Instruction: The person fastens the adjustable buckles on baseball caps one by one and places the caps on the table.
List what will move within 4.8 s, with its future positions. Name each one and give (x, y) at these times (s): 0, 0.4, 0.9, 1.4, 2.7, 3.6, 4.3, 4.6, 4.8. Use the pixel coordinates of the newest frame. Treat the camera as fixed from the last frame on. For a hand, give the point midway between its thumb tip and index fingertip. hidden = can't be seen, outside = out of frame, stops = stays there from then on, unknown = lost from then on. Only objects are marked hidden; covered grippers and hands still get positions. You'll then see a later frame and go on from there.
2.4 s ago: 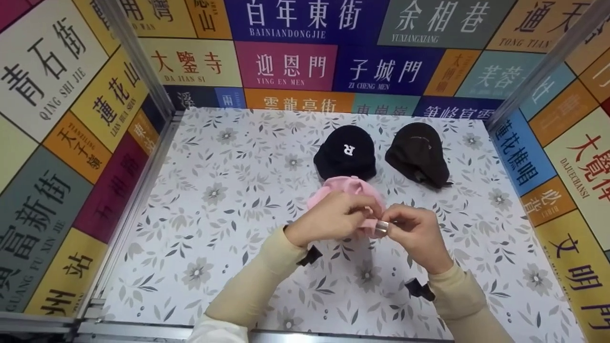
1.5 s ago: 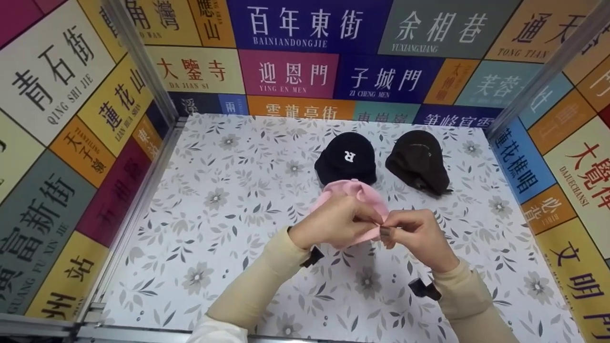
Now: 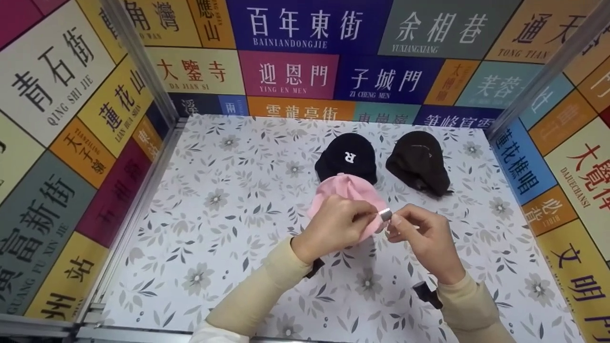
right hand: (396, 217) (385, 218) (388, 216) (386, 219) (387, 223) (381, 216) stops

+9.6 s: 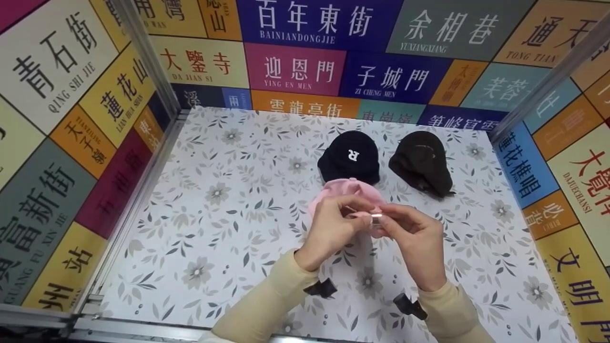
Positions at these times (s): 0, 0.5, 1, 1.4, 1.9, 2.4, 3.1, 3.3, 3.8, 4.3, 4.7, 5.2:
right hand: (387, 209) (388, 210) (383, 212) (382, 213) (383, 215) (380, 219) (383, 215) (384, 214) (386, 211) stops

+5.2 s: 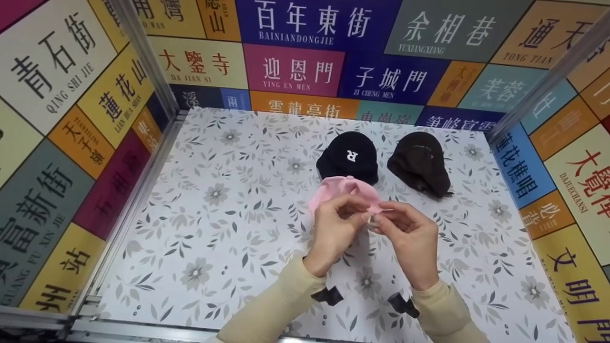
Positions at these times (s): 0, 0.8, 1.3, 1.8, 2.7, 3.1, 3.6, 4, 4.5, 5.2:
left hand: (375, 205) (377, 215) (376, 214) (375, 214) (374, 214) (373, 213) (379, 215) (388, 222) (382, 216) (380, 218)
right hand: (383, 207) (383, 211) (385, 210) (385, 215) (387, 213) (390, 214) (386, 208) (382, 213) (386, 213) (386, 220)

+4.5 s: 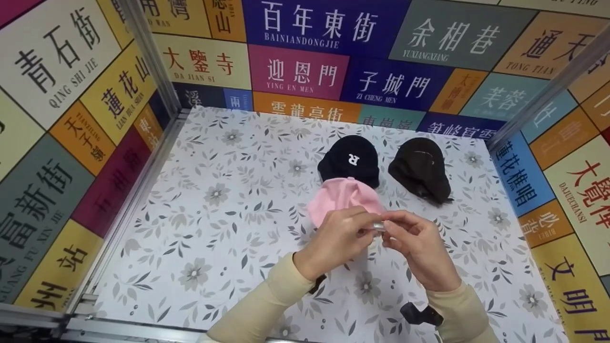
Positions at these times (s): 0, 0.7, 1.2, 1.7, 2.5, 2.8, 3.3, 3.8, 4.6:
pink baseball cap: (346, 201) (345, 200) (346, 200) (347, 200) (349, 203) (350, 204) (351, 188) (355, 174) (354, 171)
left hand: (384, 221) (383, 223) (386, 223) (384, 223) (385, 221) (386, 220) (384, 201) (382, 186) (380, 187)
right hand: (388, 218) (388, 225) (391, 226) (393, 225) (392, 221) (390, 221) (394, 207) (393, 187) (392, 183)

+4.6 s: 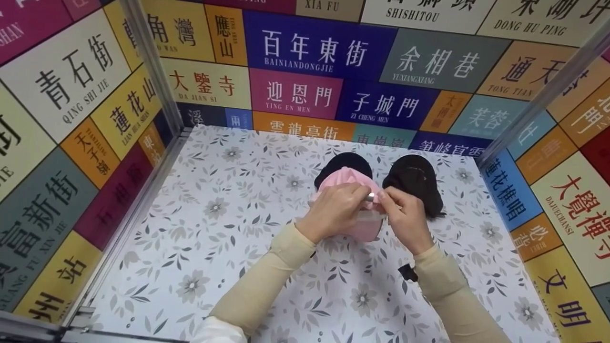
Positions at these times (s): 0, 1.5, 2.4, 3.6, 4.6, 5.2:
right hand: (384, 194) (382, 197) (372, 202) (376, 206) (372, 202) (371, 201)

